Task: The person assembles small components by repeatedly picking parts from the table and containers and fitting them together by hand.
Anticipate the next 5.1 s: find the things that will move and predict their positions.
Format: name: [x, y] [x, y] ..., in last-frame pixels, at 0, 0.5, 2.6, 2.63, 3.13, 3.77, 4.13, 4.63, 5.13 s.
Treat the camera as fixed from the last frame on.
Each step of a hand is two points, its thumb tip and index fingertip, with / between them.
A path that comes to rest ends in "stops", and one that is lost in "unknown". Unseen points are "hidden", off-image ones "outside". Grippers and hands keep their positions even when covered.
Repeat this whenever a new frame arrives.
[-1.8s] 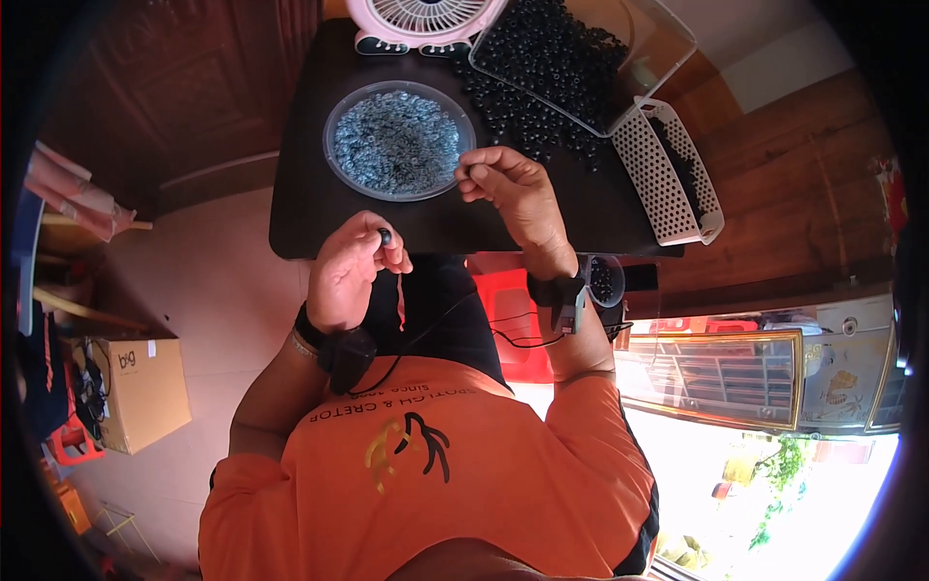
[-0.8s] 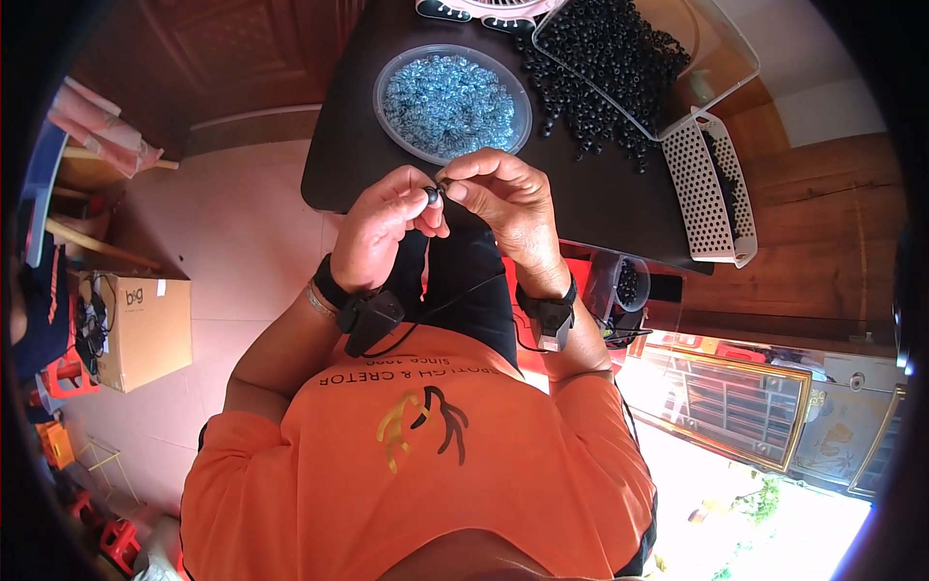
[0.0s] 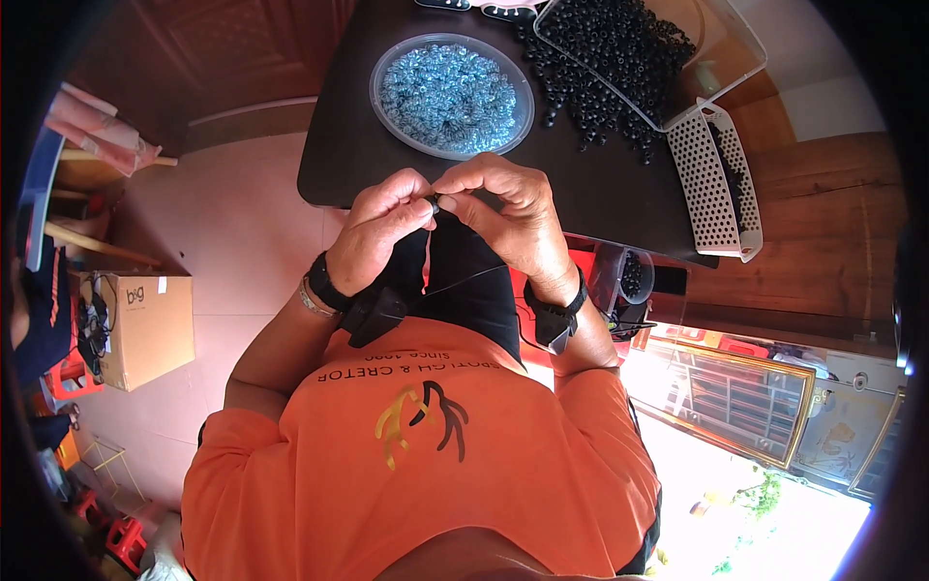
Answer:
black plastic socket cap: [433, 203] [436, 199] hidden hidden hidden hidden hidden [463, 171] [462, 178]
small black plastic insert: [438, 199] hidden hidden hidden hidden hidden hidden [474, 177] [471, 182]
left hand: [427, 202]/[433, 208] [429, 196]/[432, 209] [462, 200]/[468, 211] [458, 200]/[464, 211] [454, 190]/[455, 201] [473, 185]/[468, 196] [471, 192]/[466, 201] [463, 173]/[460, 181] [461, 184]/[456, 186]
right hand: [448, 201]/[442, 190] [435, 215]/[441, 187] [478, 213]/[473, 199] [476, 213]/[471, 199] [472, 201]/[470, 191] [481, 201]/[488, 187] [478, 208]/[491, 197] [477, 192]/[488, 177] [469, 196]/[478, 182]

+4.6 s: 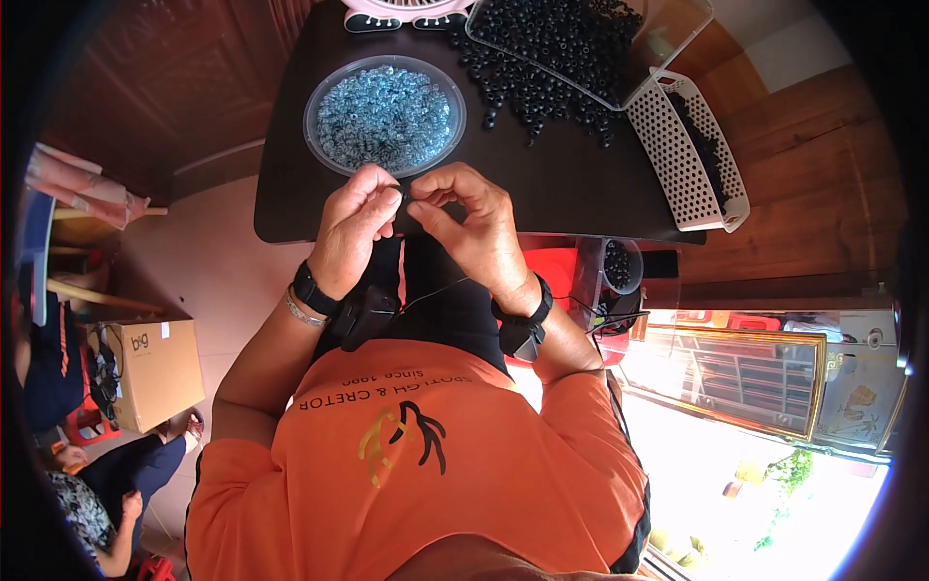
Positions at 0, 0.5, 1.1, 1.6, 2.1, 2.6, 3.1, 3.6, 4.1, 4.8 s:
black plastic socket cap: [398, 190] [398, 197] hidden hidden [400, 211] [344, 198] [355, 198] [355, 197] [356, 200] hidden
translucent blue bead: hidden hidden hidden hidden hidden hidden hidden [417, 142] [448, 132] hidden
left hand: [397, 193]/[398, 201] [398, 204]/[395, 206] [402, 205]/[408, 213] [399, 198]/[400, 212] [392, 199]/[396, 217] [331, 195]/[347, 207] [344, 195]/[356, 208] [344, 194]/[357, 207] [344, 196]/[358, 209] [377, 196]/[386, 206]
right hand: [414, 209]/[420, 192] [408, 214]/[414, 199] [419, 216]/[408, 197] [409, 216]/[421, 199] [427, 215]/[438, 211] [468, 147]/[469, 141] [423, 147]/[418, 139] [424, 144]/[419, 135] [422, 139]/[422, 130] [430, 118]/[451, 132]

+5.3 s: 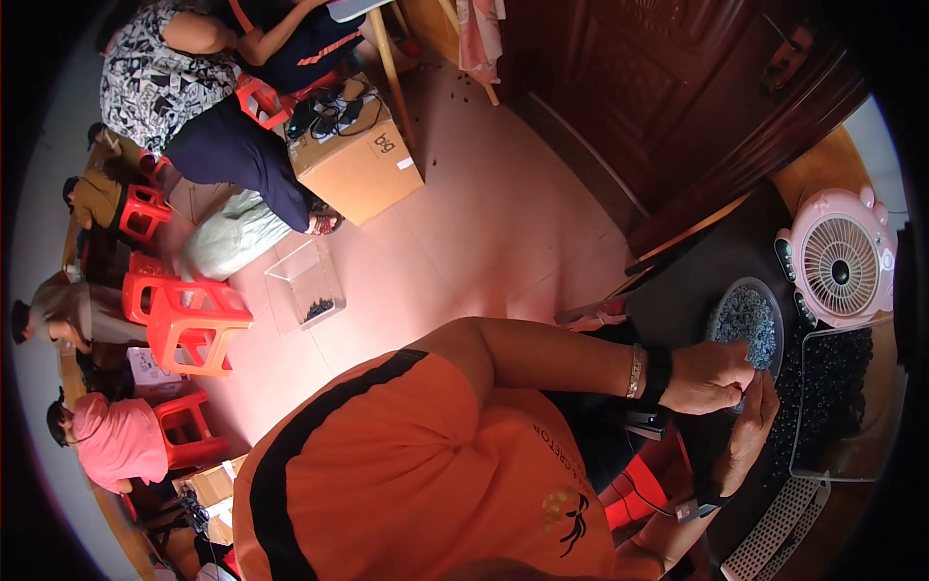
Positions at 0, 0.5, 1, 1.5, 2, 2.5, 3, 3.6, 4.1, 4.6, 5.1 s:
left hand: [731, 398]/[733, 390] [739, 396]/[745, 388] [750, 386]/[749, 383] [754, 380]/[751, 379] [749, 388]/[746, 384] [749, 381]/[746, 375] [749, 374]/[745, 369] [750, 381]/[747, 374] [746, 385]/[742, 378] [750, 398]/[753, 389] [747, 405]/[750, 395]
right hand: [759, 371]/[745, 394] [759, 366]/[745, 384] [764, 371]/[750, 367] [761, 370]/[757, 360] [767, 372]/[751, 365] [763, 372]/[753, 362] [768, 374]/[762, 372] [772, 374]/[771, 370] [778, 383]/[764, 383] [773, 375]/[753, 383] [771, 380]/[750, 380]

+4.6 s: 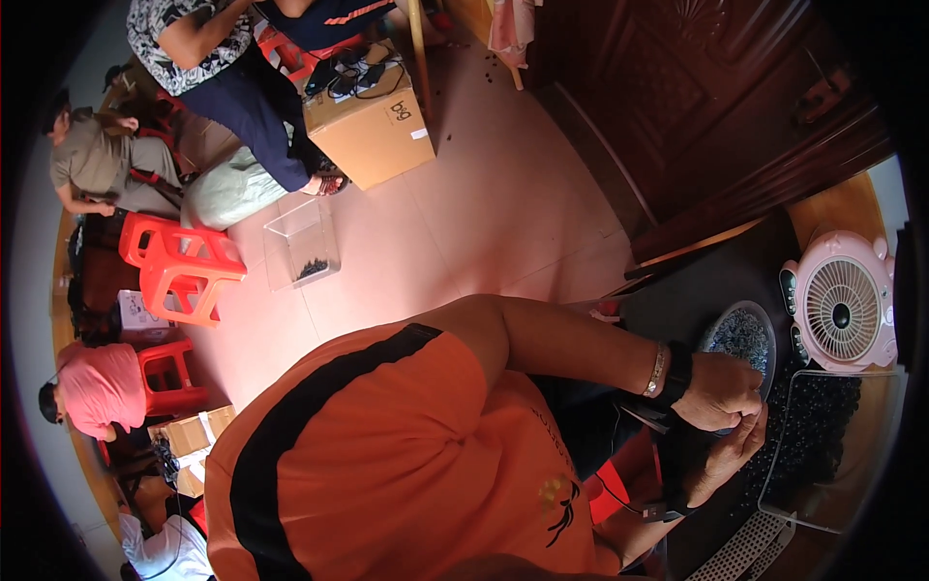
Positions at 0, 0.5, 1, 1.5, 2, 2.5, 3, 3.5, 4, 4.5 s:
left hand: [733, 422]/[737, 414] [729, 429]/[734, 419] [732, 427]/[737, 418] [740, 405]/[737, 397] [755, 385]/[751, 383] [751, 368]/[749, 371] [749, 375]/[748, 374] [741, 414]/[738, 408] [720, 459]/[719, 450] [712, 423]/[705, 434]
right hand: [760, 403]/[737, 407] [756, 408]/[735, 404] [755, 407]/[736, 400] [754, 402]/[746, 396] [764, 395]/[758, 390] [763, 397]/[758, 396] [765, 399]/[760, 400] [771, 414]/[765, 410] [745, 471]/[741, 465] [720, 457]/[723, 450]

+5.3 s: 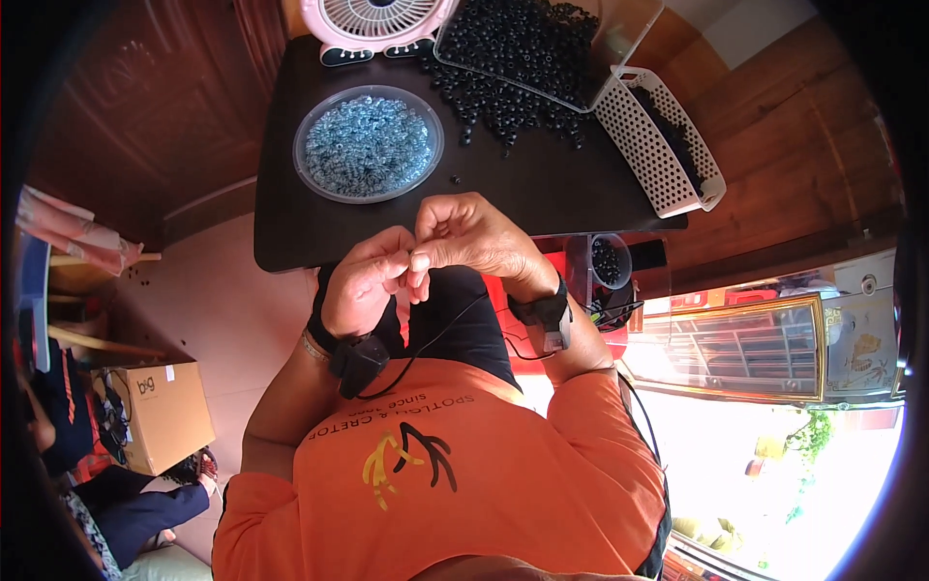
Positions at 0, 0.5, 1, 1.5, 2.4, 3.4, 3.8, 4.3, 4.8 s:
black plastic socket cap: hidden hidden [338, 232] [357, 236] [414, 231] [376, 238] [394, 242] stops
small black plastic insert: [456, 180] [456, 180] [456, 180] [452, 176] hidden [399, 212] [398, 236] [390, 247] [386, 244]
translucent blue bead: hidden hidden [338, 228] [357, 233] hidden [376, 236] [395, 241] hidden hidden
left hand: [401, 254]/[416, 263] [403, 247]/[415, 257] [322, 230]/[351, 239] [339, 232]/[361, 243] [404, 225]/[411, 237] [361, 238]/[381, 244] [380, 241]/[400, 250] stops
right hand: [416, 262]/[429, 257] [416, 247]/[426, 247] [522, 170]/[520, 163] [461, 184]/[461, 171] [503, 166]/[500, 161] [423, 214]/[417, 196] [419, 241]/[417, 215] [412, 250]/[402, 238] [406, 245]/[399, 238]

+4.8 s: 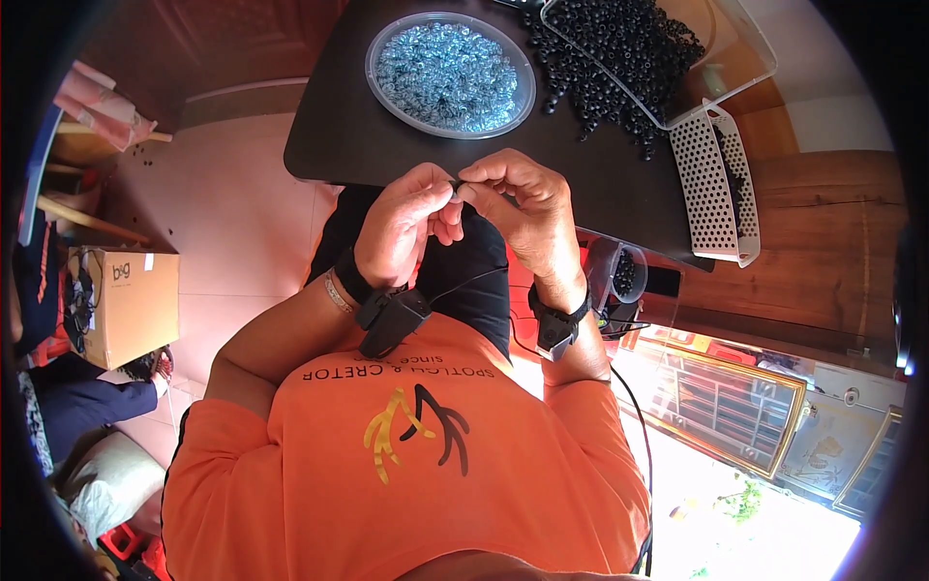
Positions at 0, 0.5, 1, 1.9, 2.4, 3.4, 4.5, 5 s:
small black plastic insert: [459, 184] [463, 189] [464, 193] [467, 197] [471, 202] [471, 197] hidden hidden
right hand: [467, 193]/[463, 183] [467, 200]/[472, 191] [465, 206]/[472, 189] [463, 212]/[475, 199] [465, 214]/[479, 195] [460, 209]/[481, 184] [747, 141]/[760, 135] [607, 134]/[610, 132]

